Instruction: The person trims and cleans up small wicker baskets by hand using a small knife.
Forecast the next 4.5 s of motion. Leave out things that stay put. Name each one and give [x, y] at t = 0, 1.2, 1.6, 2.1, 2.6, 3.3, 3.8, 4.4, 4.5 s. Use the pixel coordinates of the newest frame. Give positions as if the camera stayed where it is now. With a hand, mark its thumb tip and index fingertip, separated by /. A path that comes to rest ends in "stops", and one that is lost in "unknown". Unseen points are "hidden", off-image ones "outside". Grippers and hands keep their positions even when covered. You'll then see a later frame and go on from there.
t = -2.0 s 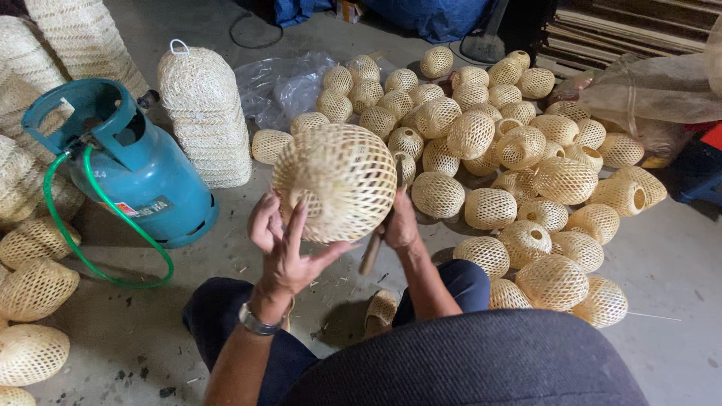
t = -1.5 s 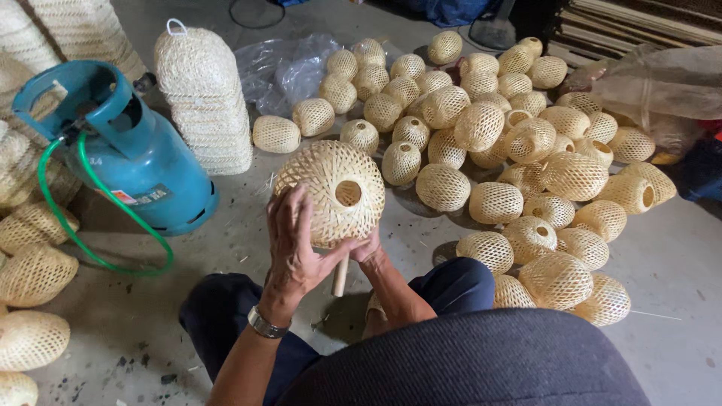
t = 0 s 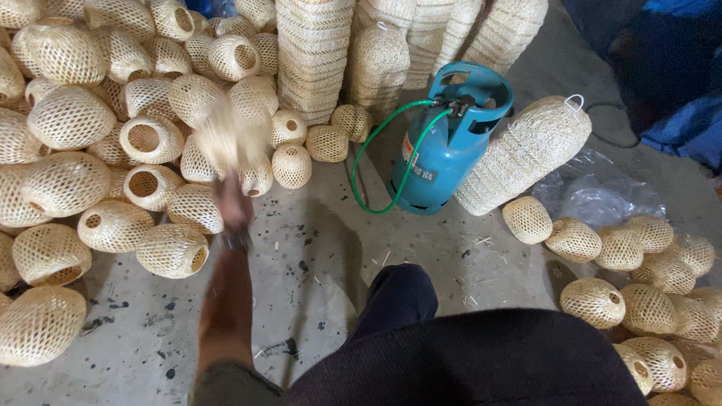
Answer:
small knife with wooden handle: hidden [524, 362] [579, 361] outside outside outside outside outside outside
left hand: [236, 187]/[235, 166] [397, 271]/[390, 239] [400, 309]/[397, 270] [356, 341]/[358, 309] [390, 342]/[396, 307] [468, 344]/[477, 319] [472, 351]/[481, 322] [501, 354]/[513, 324] [533, 358]/[544, 328]
right hand: [511, 304]/[509, 307] [515, 339]/[519, 338] [570, 346]/[586, 350] outside outside outside outside outside outside

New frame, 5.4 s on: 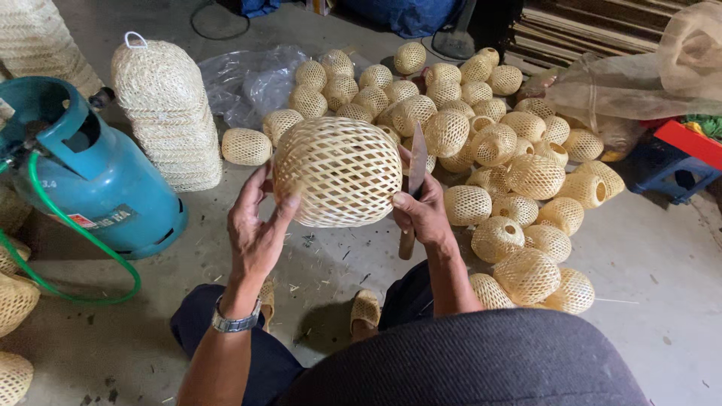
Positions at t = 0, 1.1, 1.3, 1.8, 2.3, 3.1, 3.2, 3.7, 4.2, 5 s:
oval woven wicker basket: [337, 171] [290, 169] [267, 167] [281, 178] [287, 189] [296, 212] [297, 211] [305, 212] [316, 209] [282, 191]
small knife with wooden handle: [414, 186] [389, 199] [385, 201] [349, 212] [412, 202] [366, 251] [365, 252] [366, 252] [390, 218] [387, 246]
left hand: [296, 195]/[275, 162] [301, 222]/[282, 202] [302, 228]/[287, 215] [307, 249]/[302, 239] [299, 252]/[286, 235] [253, 191]/[271, 190] [260, 194]/[272, 192] [280, 213]/[280, 214] [288, 249]/[295, 216] [282, 248]/[274, 233]
right hand: [393, 196]/[398, 150] [376, 197]/[367, 193] [377, 201]/[365, 182] [344, 226]/[338, 170] [392, 150]/[391, 136] [363, 205]/[349, 213] [363, 204]/[349, 213] [369, 200]/[354, 213] [388, 171]/[365, 174] [370, 237]/[361, 215]

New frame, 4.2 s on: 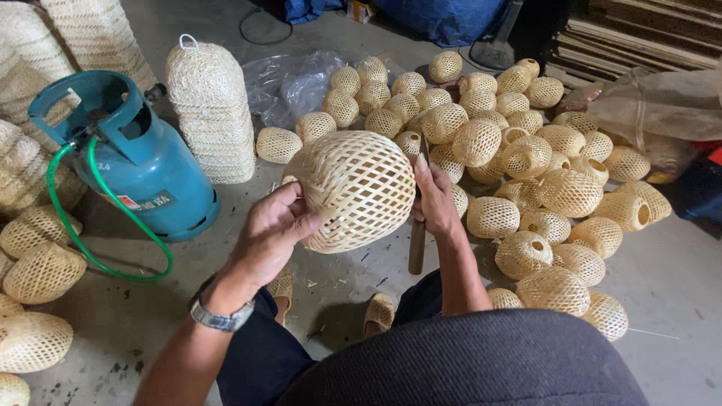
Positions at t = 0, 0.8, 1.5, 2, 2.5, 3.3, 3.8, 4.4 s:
oval woven wicker basket: [350, 191] [322, 170] [339, 179] [364, 192] [357, 197] [350, 187] [331, 176] [286, 158]
small knife with wooden handle: [420, 209] [414, 234] [403, 232] [441, 216] [432, 224] [413, 206] [418, 213] [377, 253]
left hand: [320, 218]/[330, 192] [315, 220]/[310, 206] [309, 217]/[310, 193] [293, 213]/[309, 188] [295, 203]/[306, 188] [320, 216]/[318, 188] [312, 222]/[314, 196] [314, 233]/[308, 208]
right hand: [422, 162]/[400, 164] [398, 223]/[391, 201] [371, 217]/[378, 192] [419, 202]/[431, 177] [425, 177]/[412, 179] [420, 172]/[398, 159] [402, 186]/[404, 171] [346, 244]/[345, 222]

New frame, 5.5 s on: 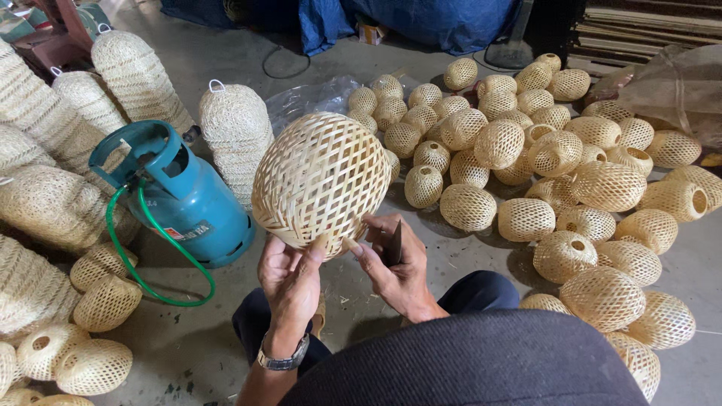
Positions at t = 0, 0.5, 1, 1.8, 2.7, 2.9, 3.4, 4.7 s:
oval woven wicker basket: [322, 185] [320, 190] [322, 193] stops
left hand: [320, 246]/[308, 219] [316, 252]/[302, 215] [322, 251]/[299, 210] [316, 248]/[295, 204] [316, 250]/[296, 203] stops
right hand: [358, 245]/[365, 222] [361, 245]/[365, 227] [354, 247]/[364, 237] [364, 235]/[370, 218] [351, 259]/[347, 224] [348, 262]/[348, 224] [348, 263]/[346, 224] [362, 245]/[352, 221]

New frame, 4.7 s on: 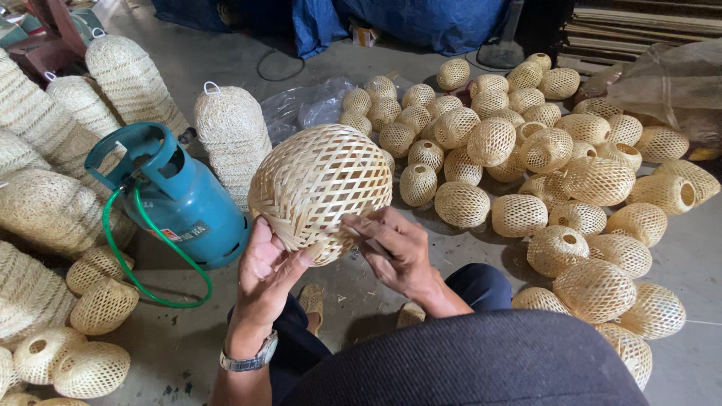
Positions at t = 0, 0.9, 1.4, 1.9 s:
oval woven wicker basket: [322, 193] [326, 200] [334, 206] [338, 198]
small knife with wooden handle: [378, 248] [410, 217] [410, 229] [400, 246]
right hand: [358, 241]/[348, 217] [367, 242]/[352, 219] [367, 254]/[360, 221] [377, 241]/[372, 223]

